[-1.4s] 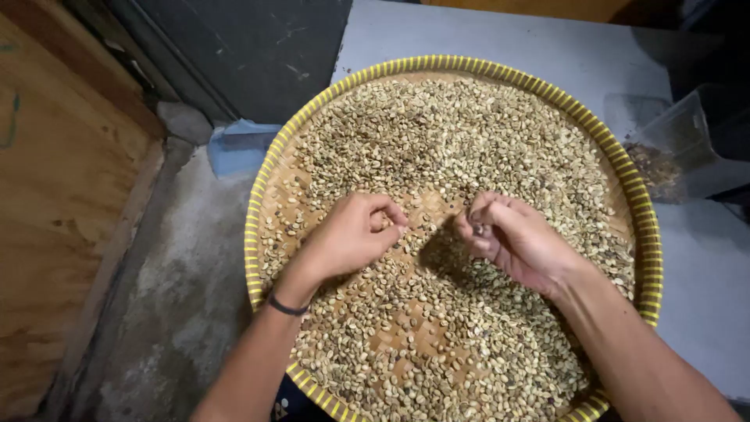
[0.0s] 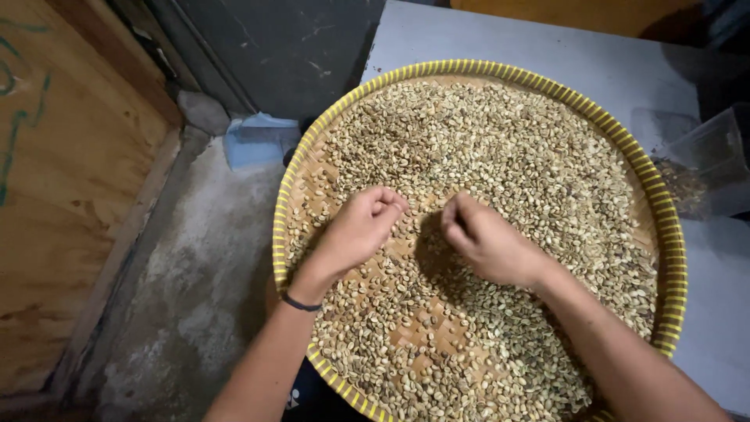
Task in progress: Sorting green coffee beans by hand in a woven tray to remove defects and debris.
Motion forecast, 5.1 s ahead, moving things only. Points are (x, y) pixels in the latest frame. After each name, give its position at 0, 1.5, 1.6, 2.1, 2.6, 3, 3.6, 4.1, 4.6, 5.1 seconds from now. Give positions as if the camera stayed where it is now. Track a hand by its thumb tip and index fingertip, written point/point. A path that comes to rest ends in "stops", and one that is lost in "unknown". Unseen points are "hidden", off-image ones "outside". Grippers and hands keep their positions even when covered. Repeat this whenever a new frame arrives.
handful of dark defective beans: hidden hidden hidden hidden hidden hidden hidden (396, 215) (471, 220) hidden
left hand: (398, 212)/(405, 212) (380, 259)/(384, 262) (382, 252)/(383, 259) (383, 250)/(380, 256) (385, 238)/(389, 246) (406, 284)/(410, 285) (396, 235)/(395, 253) (407, 189)/(414, 201) (436, 192)/(476, 187) (552, 186)/(564, 171)
right hand: (450, 235)/(452, 232) (431, 251)/(426, 247) (419, 264)/(409, 259) (412, 275)/(402, 262) (459, 214)/(457, 214) (457, 240)/(444, 255) (423, 297)/(417, 292) (480, 209)/(474, 207) (497, 196)/(472, 183) (517, 183)/(495, 190)

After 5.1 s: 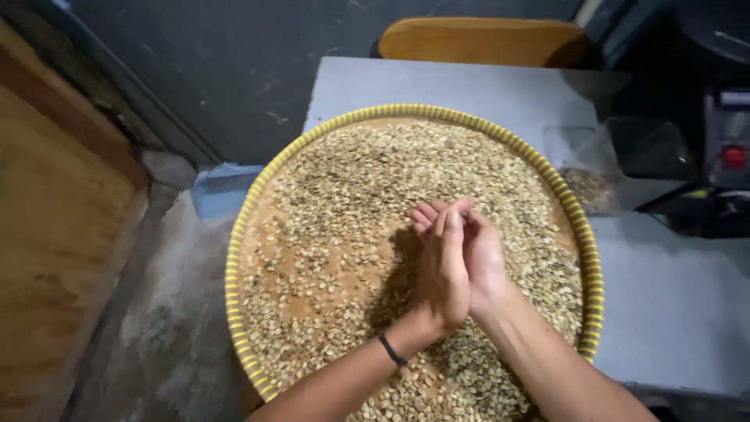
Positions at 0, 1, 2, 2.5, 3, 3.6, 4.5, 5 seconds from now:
pile of green coffee beans: (439, 188) (439, 188) (439, 188) (432, 204) (432, 217) (437, 207) (419, 211) (426, 215)
left hand: (454, 214)/(472, 198) (512, 268)/(506, 214) (317, 284)/(301, 311) (279, 310)/(274, 270) (349, 277)/(288, 241) (462, 259)/(405, 207) (330, 193)/(326, 156) (419, 301)/(421, 234)
right hand: (435, 213)/(420, 220) (642, 110)/(637, 143) outside (374, 246)/(356, 214) (446, 190)/(433, 187) (449, 175)/(437, 175) (433, 204)/(418, 196) (445, 195)/(429, 187)

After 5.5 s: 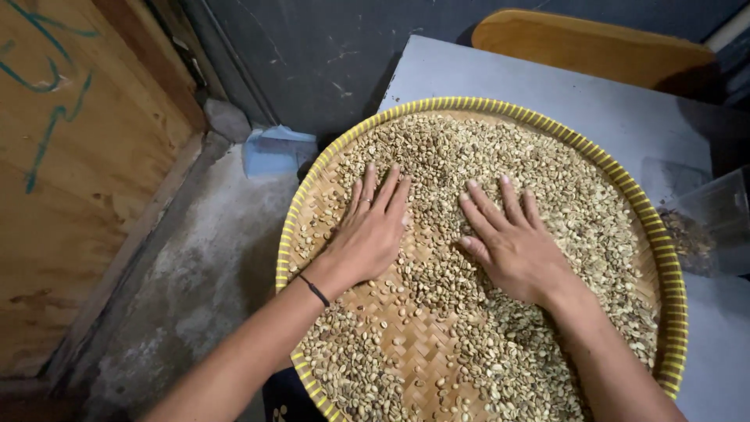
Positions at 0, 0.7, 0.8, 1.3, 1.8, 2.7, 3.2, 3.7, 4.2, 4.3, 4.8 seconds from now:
pile of green coffee beans: (492, 223) (499, 227) (504, 227) (495, 218) (521, 226) stops
left hand: (392, 225)/(405, 181) (508, 294)/(493, 232) (523, 307)/(505, 241) (444, 274)/(448, 262) (411, 257)/(411, 252) (429, 320)/(436, 322) (435, 322)/(440, 322) (420, 271)/(417, 270) (408, 281)/(421, 286) (406, 281)/(423, 286) (437, 322)/(450, 320)
right hand: (459, 237)/(460, 198) (521, 228)/(509, 196) (526, 222)/(515, 195) (478, 244)/(475, 199) (456, 264)/(450, 255) (482, 264)/(485, 254) (484, 284)/(473, 287) (465, 335)/(451, 325) (453, 337)/(439, 326) (453, 344)/(441, 330) (488, 305)/(473, 292)

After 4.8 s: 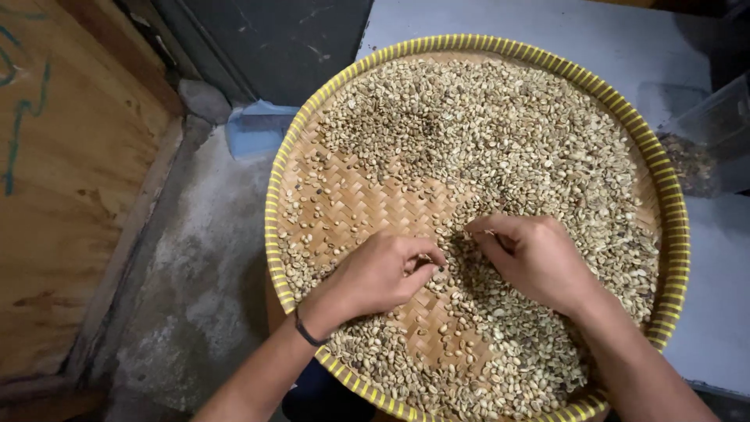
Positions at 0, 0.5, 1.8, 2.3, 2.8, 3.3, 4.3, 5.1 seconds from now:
left hand: (429, 267)/(442, 264) (437, 270)/(435, 272) (312, 193)/(315, 196) (324, 200)/(312, 184) (335, 195)/(329, 204) (328, 220)/(332, 226) (366, 200)/(377, 206) (556, 217)/(532, 170)
right hand: (481, 246)/(465, 234) (472, 291)/(452, 278) (411, 190)/(417, 187) (390, 179)/(399, 163) (364, 266)/(357, 261) (372, 276)/(369, 258) (425, 197)/(410, 203) (523, 180)/(476, 166)

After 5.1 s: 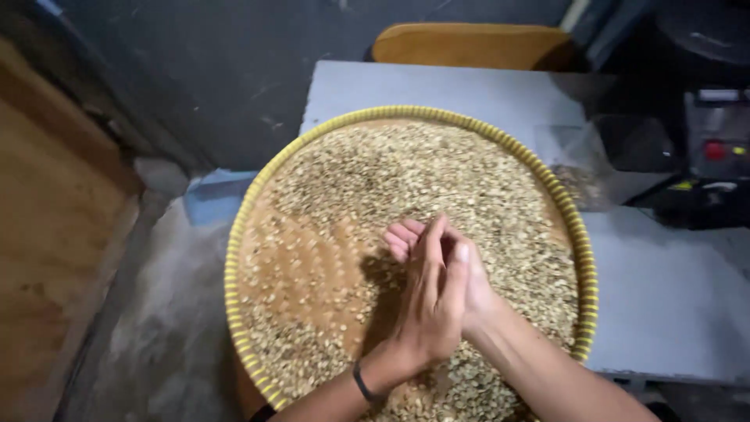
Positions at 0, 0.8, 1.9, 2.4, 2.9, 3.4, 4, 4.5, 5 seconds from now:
pile of green coffee beans: (451, 205) (451, 205) (451, 205) (421, 215) (426, 213) (421, 220) (426, 210) (420, 208) (427, 190)
left hand: (459, 254)/(443, 217) (451, 309)/(428, 247) (280, 255)/(301, 249) (211, 219)/(261, 202) (243, 248)/(250, 229) (318, 269)/(272, 239) (430, 234)/(385, 186) (417, 235)/(407, 202) (354, 229)/(361, 224)
right hand: (442, 224)/(404, 217) (630, 111)/(618, 124) outside/(291, 415) (249, 392)/(229, 350) (309, 259)/(300, 223) (421, 198)/(415, 181) (431, 185)/(425, 166) (436, 188)/(428, 171) (387, 221)/(382, 216)

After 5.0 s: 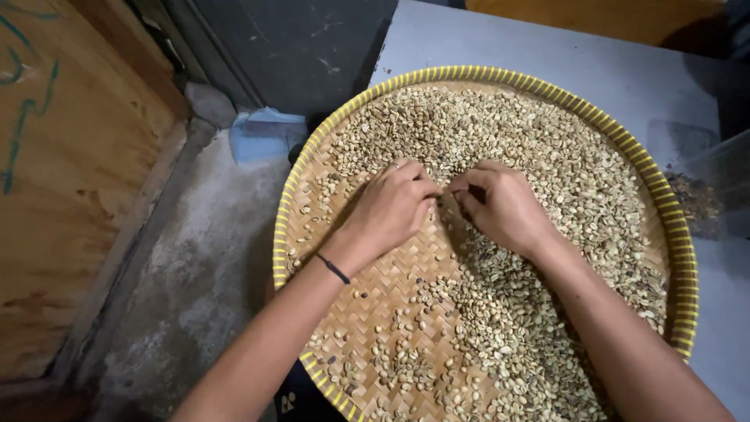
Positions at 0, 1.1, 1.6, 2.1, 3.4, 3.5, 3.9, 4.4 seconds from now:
left hand: (426, 205)/(434, 201) (421, 207)/(425, 203) (416, 222)/(413, 221) (422, 222)/(416, 220) (406, 180)/(414, 181) (400, 181)/(414, 182) (407, 203)/(411, 200) (404, 224)/(403, 225)
right hand: (463, 203)/(458, 196) (456, 220)/(459, 211) (502, 181)/(504, 177) (489, 234)/(475, 235) (487, 243)/(473, 232) (482, 243)/(469, 231) (477, 240)/(470, 234) (484, 239)/(474, 234)

